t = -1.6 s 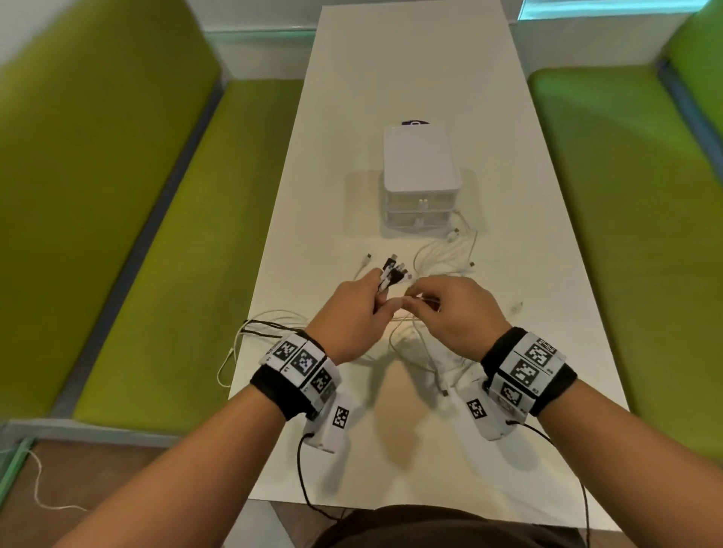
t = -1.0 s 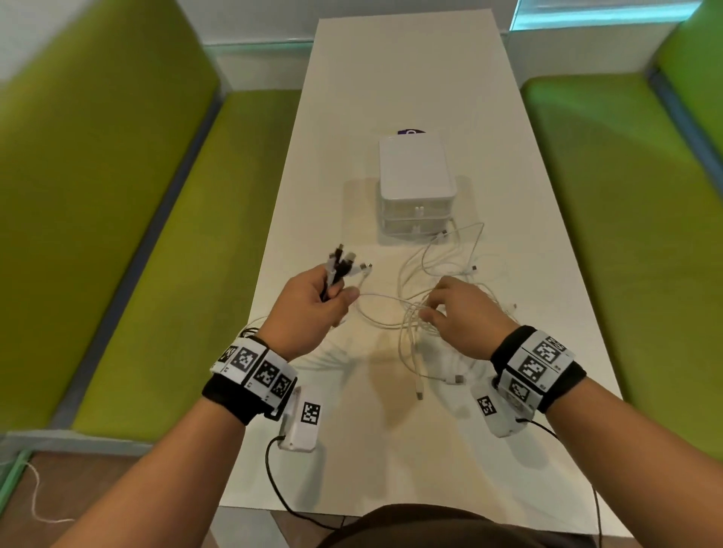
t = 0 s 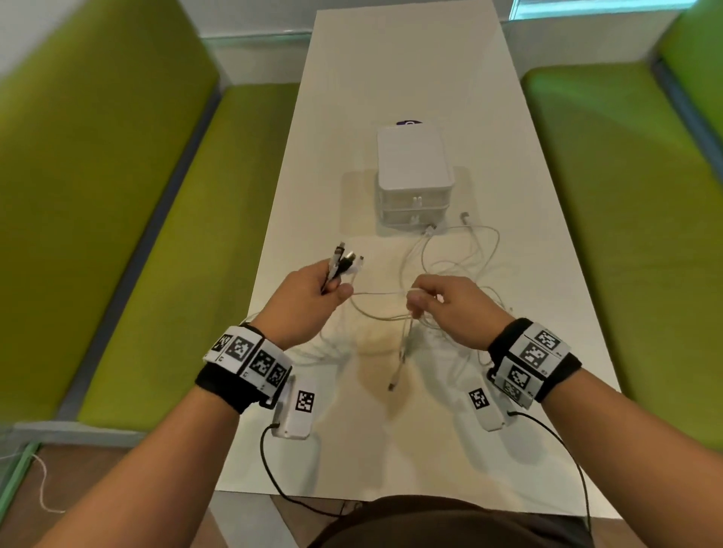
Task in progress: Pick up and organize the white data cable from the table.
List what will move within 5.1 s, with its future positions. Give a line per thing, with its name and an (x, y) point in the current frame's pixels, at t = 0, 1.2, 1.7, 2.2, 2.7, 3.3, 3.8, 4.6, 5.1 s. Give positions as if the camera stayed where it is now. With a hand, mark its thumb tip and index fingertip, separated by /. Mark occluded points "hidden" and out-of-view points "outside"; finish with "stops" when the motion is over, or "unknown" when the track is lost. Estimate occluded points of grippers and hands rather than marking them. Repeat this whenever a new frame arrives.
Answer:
bundle of black and white data cables: (340, 266) (342, 266) (367, 258) (363, 256) (349, 267) (342, 261) (276, 232) (320, 228) (392, 254)
tangled white data cable: (418, 299) (416, 288) (412, 298) (408, 296) (423, 286) (426, 282) (437, 280) (437, 267) (420, 304)
left hand: (348, 282)/(344, 288) (352, 288)/(340, 282) (373, 277)/(377, 275) (376, 272)/(384, 267) (360, 281)/(359, 282) (353, 276)/(355, 271) (299, 237)/(291, 256) (324, 260)/(325, 256) (400, 268)/(414, 282)
right hand: (409, 295)/(410, 312) (416, 278)/(405, 280) (402, 302)/(411, 304) (411, 295)/(420, 295) (423, 283)/(434, 267) (419, 289)/(427, 264) (441, 270)/(437, 264) (448, 270)/(448, 273) (413, 270)/(418, 260)

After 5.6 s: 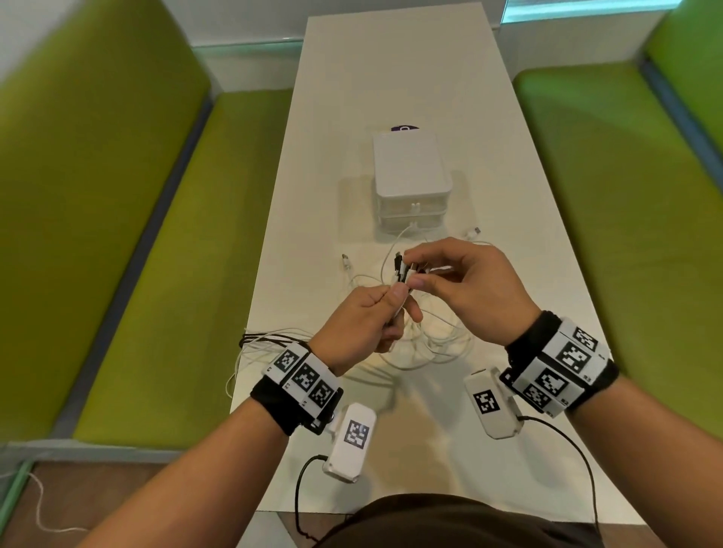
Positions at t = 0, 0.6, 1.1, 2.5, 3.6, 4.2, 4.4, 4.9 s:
bundle of black and white data cables: (401, 275) (401, 292) (398, 289) (347, 275) (386, 278) (336, 261) (383, 269) (339, 261)
tangled white data cable: (427, 328) (433, 333) (428, 335) (416, 311) (427, 331) (428, 312) (427, 321) (428, 310)
left hand: (402, 281)/(414, 319) (402, 296)/(420, 321) (398, 291)/(401, 314) (352, 305)/(333, 303) (384, 311)/(372, 299) (339, 281)/(327, 291) (373, 291)/(370, 281) (342, 285)/(325, 287)
right hand: (411, 278)/(409, 259) (413, 282)/(385, 255) (407, 285)/(381, 251) (414, 293)/(410, 303) (407, 299)/(407, 312) (424, 281)/(422, 297) (397, 289)/(392, 295) (432, 287)/(437, 302)

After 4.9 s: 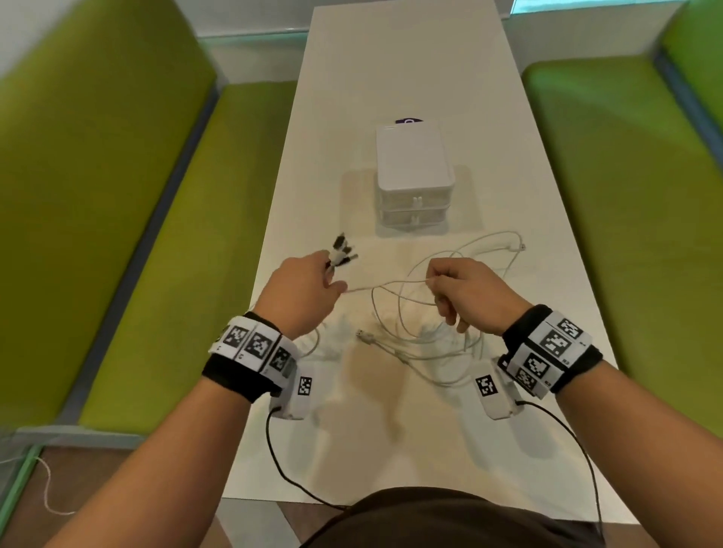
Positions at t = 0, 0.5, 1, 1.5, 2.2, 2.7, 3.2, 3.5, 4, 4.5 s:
bundle of black and white data cables: (339, 254) (319, 232) (376, 262) (372, 257) (258, 247) (230, 271) (359, 256) (380, 271) (338, 227) (326, 260)
tangled white data cable: (427, 305) (423, 295) (415, 301) (413, 306) (427, 304) (435, 291) (433, 306) (433, 312) (433, 289) (418, 289)
left hand: (341, 279)/(324, 280) (342, 254)/(318, 267) (395, 288)/(374, 289) (373, 280)/(362, 280) (286, 278)/(264, 284) (226, 295)/(215, 293) (359, 269)/(372, 282) (377, 277)/(395, 289) (345, 241)/(347, 259) (342, 283)/(324, 290)
right hand: (432, 281)/(436, 297) (412, 266)/(457, 288) (384, 286)/(410, 300) (395, 277)/(384, 277) (436, 282)/(427, 280) (386, 332)/(395, 337) (390, 284)/(380, 251) (386, 274)/(388, 244) (374, 327)/(373, 326) (419, 279)/(416, 293)

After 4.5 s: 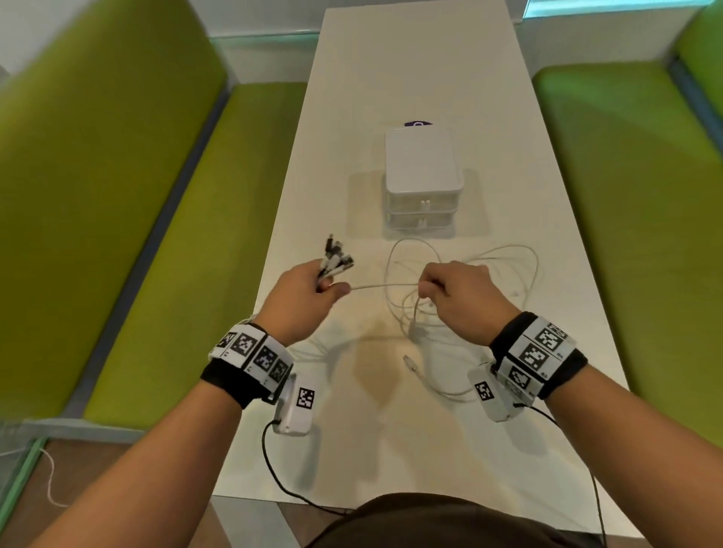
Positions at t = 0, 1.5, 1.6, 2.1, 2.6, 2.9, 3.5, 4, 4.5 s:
bundle of black and white data cables: (332, 262) (347, 250) (330, 243) (375, 273) (282, 258) (167, 280) (339, 249) (368, 258) (384, 270)
tangled white data cable: (424, 294) (426, 302) (432, 304) (430, 296) (451, 308) (459, 308) (461, 303) (451, 297) (450, 281)
left hand: (348, 286)/(329, 292) (371, 272)/(360, 279) (352, 260)/(328, 273) (376, 300)/(368, 283) (304, 275)/(283, 290) (172, 286)/(150, 304) (337, 266)/(338, 282) (374, 292)/(380, 283) (387, 284)/(402, 291)
right hand: (424, 283)/(421, 297) (410, 281)/(444, 301) (421, 281)/(459, 297) (396, 289)/(396, 299) (456, 278)/(468, 296) (475, 311)/(461, 293) (466, 275)/(446, 263) (452, 283)/(433, 273) (411, 280)/(411, 280)

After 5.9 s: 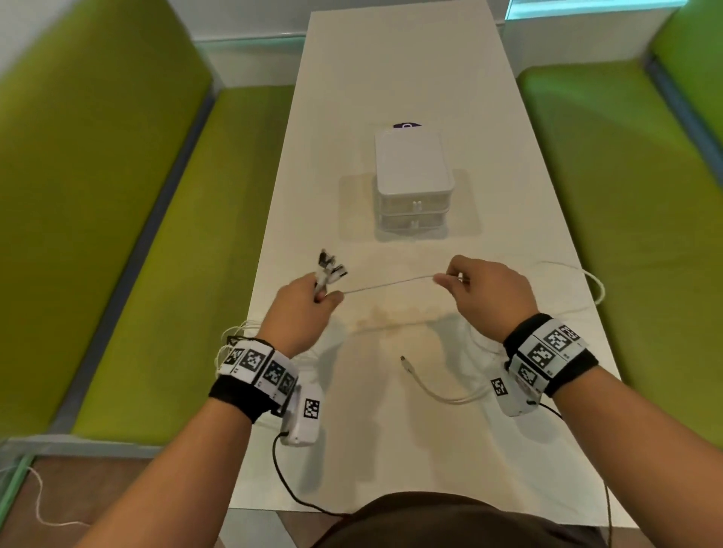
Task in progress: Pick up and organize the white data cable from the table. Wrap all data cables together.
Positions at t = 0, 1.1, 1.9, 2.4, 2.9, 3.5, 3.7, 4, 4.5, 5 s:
bundle of black and white data cables: (328, 272) (378, 266) (235, 243) (118, 279) (283, 263) (385, 271) (392, 273) (376, 252) (357, 273) (365, 296)
tangled white data cable: (424, 280) (423, 303) (425, 288) (468, 311) (477, 310) (425, 293) (422, 303) hidden hidden hidden
left hand: (341, 291)/(321, 303) (387, 288)/(377, 284) (255, 254)/(249, 262) (118, 292)/(107, 306) (296, 273)/(284, 292) (397, 281)/(399, 306) (405, 294)/(406, 301) (384, 215)/(386, 248) (307, 172)/(322, 203) (315, 226)/(299, 229)
right hand: (438, 275)/(453, 286) (394, 286)/(384, 285) (427, 286)/(430, 301) (459, 273)/(455, 273) (477, 320)/(476, 320) (403, 308)/(400, 302) (420, 285)/(424, 263) (353, 326)/(357, 301) (382, 312)/(416, 333) (408, 330)/(423, 343)

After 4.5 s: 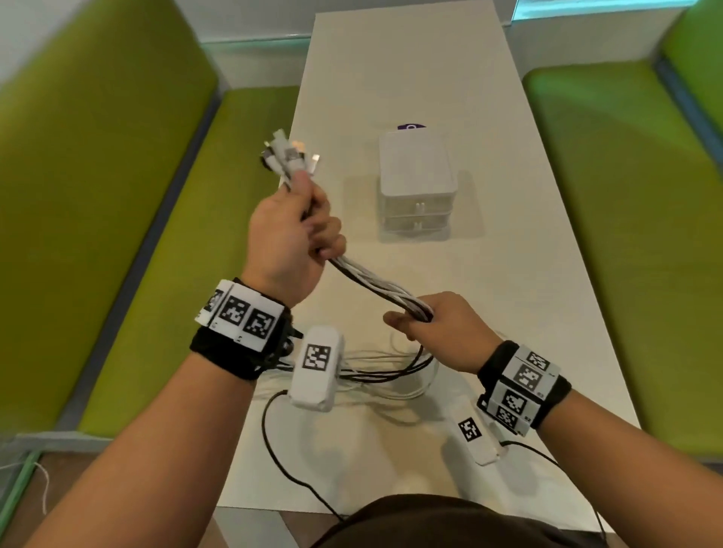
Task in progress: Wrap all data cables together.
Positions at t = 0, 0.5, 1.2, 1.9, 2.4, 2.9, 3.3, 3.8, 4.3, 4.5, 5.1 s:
bundle of black and white data cables: (359, 275) (366, 298) (357, 308) (392, 276) (372, 250) (375, 271) (373, 265) (398, 281) (391, 268) (405, 258) (430, 279)
left hand: (309, 174)/(324, 205) (317, 228)/(302, 230) (281, 243)/(268, 244) (398, 277)/(380, 276) (322, 234)/(307, 237) (285, 256)/(280, 255) (286, 272)/(266, 271) (403, 297)/(393, 270) (346, 261)/(337, 250) (376, 266)/(364, 258) (432, 288)/(416, 283)
right hand: (384, 314)/(418, 335) (410, 332)/(425, 345) (417, 329)/(441, 332) (396, 285)/(418, 297) (422, 295)/(445, 320) (457, 290)/(487, 303) (469, 274)/(486, 286) (418, 290)/(438, 304) (490, 302)/(522, 319) (523, 252)/(566, 265) (531, 318)/(542, 250)

